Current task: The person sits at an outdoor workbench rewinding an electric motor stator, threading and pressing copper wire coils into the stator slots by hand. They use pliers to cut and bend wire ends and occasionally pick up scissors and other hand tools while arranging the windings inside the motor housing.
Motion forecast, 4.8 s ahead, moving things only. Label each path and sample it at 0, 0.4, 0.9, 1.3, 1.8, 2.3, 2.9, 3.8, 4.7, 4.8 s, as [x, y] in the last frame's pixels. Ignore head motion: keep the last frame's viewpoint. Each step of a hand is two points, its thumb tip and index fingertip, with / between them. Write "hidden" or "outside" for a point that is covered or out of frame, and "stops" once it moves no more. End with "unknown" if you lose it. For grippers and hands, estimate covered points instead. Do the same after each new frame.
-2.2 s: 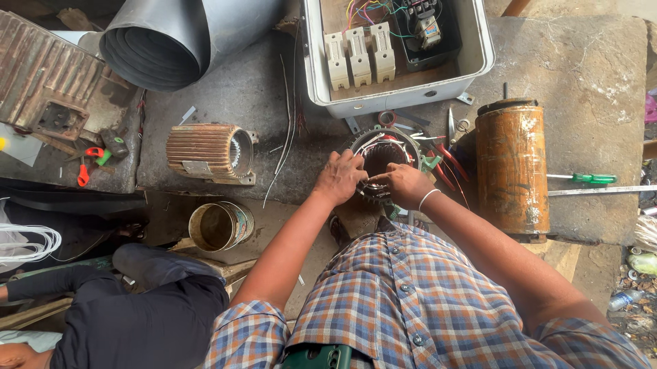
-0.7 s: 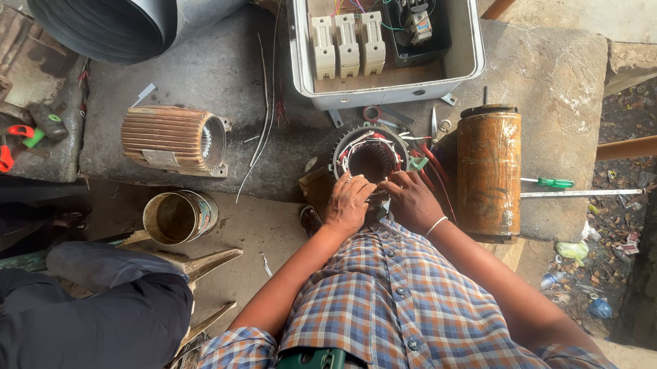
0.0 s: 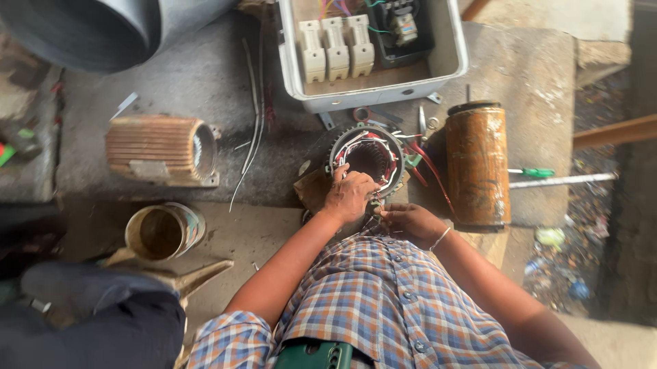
thin copper wire: [378, 203] [399, 208] [404, 214] [404, 209] [404, 208] [403, 217] [405, 217] [404, 217] [394, 222] [388, 224]
left hand: [369, 196]/[378, 188] [388, 202]/[393, 192] [398, 206]/[401, 197] [397, 207]/[402, 199] [399, 209]/[400, 201] [392, 213]/[401, 209] stops
right hand: [386, 212]/[379, 212] [412, 212]/[414, 212] [410, 221]/[413, 224] [414, 209]/[406, 211] [406, 216]/[406, 213] [415, 224]/[402, 224] [409, 222]/[406, 220] [402, 228]/[411, 227] [393, 246]/[387, 237] [384, 245]/[380, 234]

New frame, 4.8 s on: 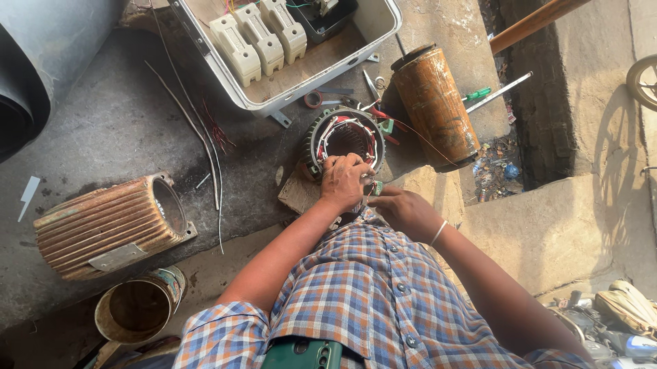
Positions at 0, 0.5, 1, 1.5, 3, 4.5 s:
thin copper wire: [371, 191] [382, 182] [369, 180] [372, 181] [360, 179] [382, 163]
left hand: [368, 182]/[373, 175] [375, 188]/[375, 182] [366, 200]/[367, 199] [367, 181]/[368, 168] [355, 196]/[363, 188] [363, 165]/[364, 164]
right hand: [377, 211]/[369, 203] [395, 185]/[383, 184] [370, 172]/[375, 177] [373, 191]/[378, 187] [366, 179]/[365, 178] [401, 156]/[404, 157]

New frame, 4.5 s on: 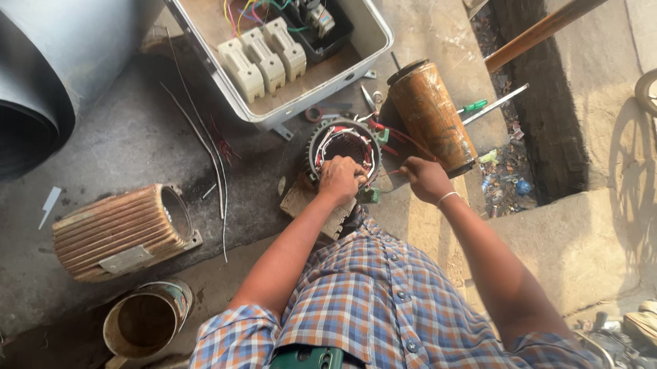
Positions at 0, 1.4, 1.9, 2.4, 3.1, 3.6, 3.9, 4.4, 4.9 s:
thin copper wire: [384, 175] [389, 188] [398, 181] [369, 175] [370, 172] [357, 172] [364, 167] [378, 182] [376, 167]
left hand: [365, 178]/[366, 177] [373, 184]/[372, 180] [365, 183]/[369, 183] [350, 175]/[360, 169] [356, 181]/[359, 180] [362, 179]/[359, 173] stops
right hand: [402, 168]/[406, 170] [401, 176]/[407, 179] [456, 178]/[451, 174] [374, 175]/[367, 171] [385, 156]/[381, 158] [369, 170]/[362, 171] [364, 142]/[363, 145] [403, 176]/[398, 178] [391, 153]/[389, 157]

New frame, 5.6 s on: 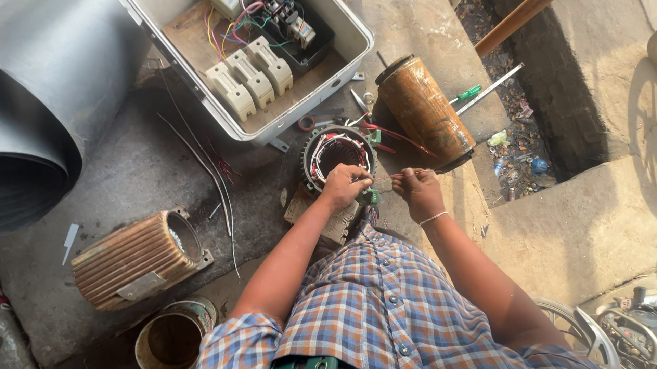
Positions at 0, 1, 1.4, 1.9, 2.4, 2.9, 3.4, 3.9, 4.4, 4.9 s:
red-handled pliers: [377, 134] [377, 134] [377, 134] [377, 134] [377, 134] [377, 134] [377, 134] [377, 134] [364, 131] [420, 173]
thin copper wire: [382, 180] [380, 183] [367, 170] [358, 185] [369, 177] [371, 178] [376, 179] hidden hidden hidden
left hand: [370, 183]/[370, 179] [367, 182]/[370, 182] [371, 177]/[375, 175] [353, 192]/[356, 174] [363, 184]/[360, 171] [365, 180]/[365, 176] [365, 183]/[365, 178] [352, 196]/[345, 178] [346, 201]/[340, 186] [356, 196]/[353, 182]
right hand: [406, 162]/[402, 166] [409, 154]/[404, 155] [375, 170]/[372, 166] [360, 188]/[362, 187] [371, 170]/[369, 178] [374, 177]/[374, 180] [389, 182]/[388, 171] [378, 161]/[371, 132] [364, 145]/[367, 135] [437, 199]/[434, 204]

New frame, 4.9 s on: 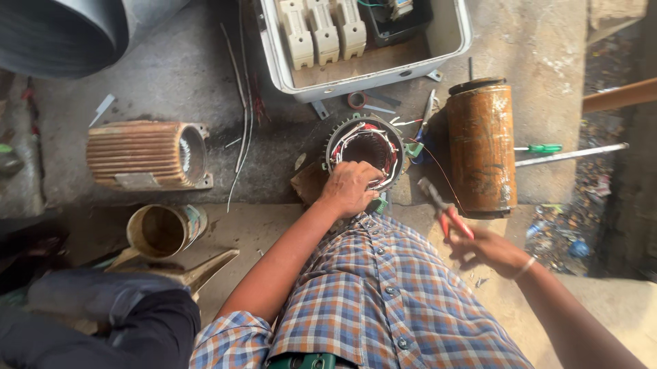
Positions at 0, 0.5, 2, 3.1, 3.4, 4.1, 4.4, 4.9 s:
red-handled pliers: [445, 209] [416, 232] [412, 241] [409, 241] [406, 241] [398, 241] [401, 239] [437, 233]
thin copper wire: hidden [395, 192] [399, 200] [398, 198] [394, 198] [390, 197] [393, 196] [407, 197]
left hand: [374, 193]/[378, 180] [392, 193]/[393, 193] [395, 199]/[398, 197] [395, 198]/[394, 194] [393, 198]/[391, 193] [390, 198]/[387, 193] [391, 197]/[393, 195] [399, 198]/[405, 195]
right hand: [451, 236]/[446, 238] [457, 255]/[431, 257] [446, 272]/[418, 268] [437, 267]/[407, 258] [435, 268]/[407, 253] [419, 271]/[399, 246] [426, 271]/[401, 256] [462, 270]/[466, 243]

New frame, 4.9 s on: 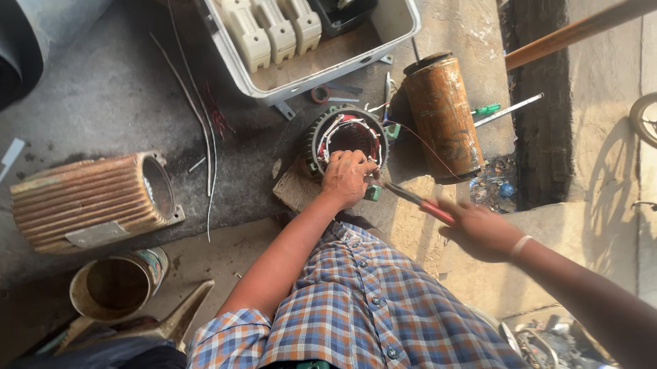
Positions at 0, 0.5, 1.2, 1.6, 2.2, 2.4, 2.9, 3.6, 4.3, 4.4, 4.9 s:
red-handled pliers: [423, 204] [426, 227] [400, 197] [395, 189] [407, 203] [403, 186] hidden hidden [388, 176] stops
thin copper wire: [379, 179] [377, 185] [388, 166] [384, 162] [373, 161] [366, 156] [334, 159] [310, 157] [309, 145] [305, 152] [303, 150]
left hand: [372, 182]/[377, 178] [371, 186]/[373, 184] [385, 170]/[385, 167] [383, 168]/[381, 166] [367, 168]/[372, 165] [357, 164]/[363, 162] [333, 159]/[326, 161] [303, 154]/[275, 144] [315, 166]/[315, 165] [313, 166]/[309, 165] [310, 160]/[306, 161]
right hand: [443, 232]/[440, 208] [430, 249]/[417, 235] [392, 214]/[395, 197] [382, 205]/[394, 182] [405, 223]/[395, 209] [389, 195]/[390, 179] [367, 167]/[364, 155] [328, 161]/[321, 155] [326, 162]/[322, 157] [326, 164]/[320, 158] [321, 159]/[313, 154]

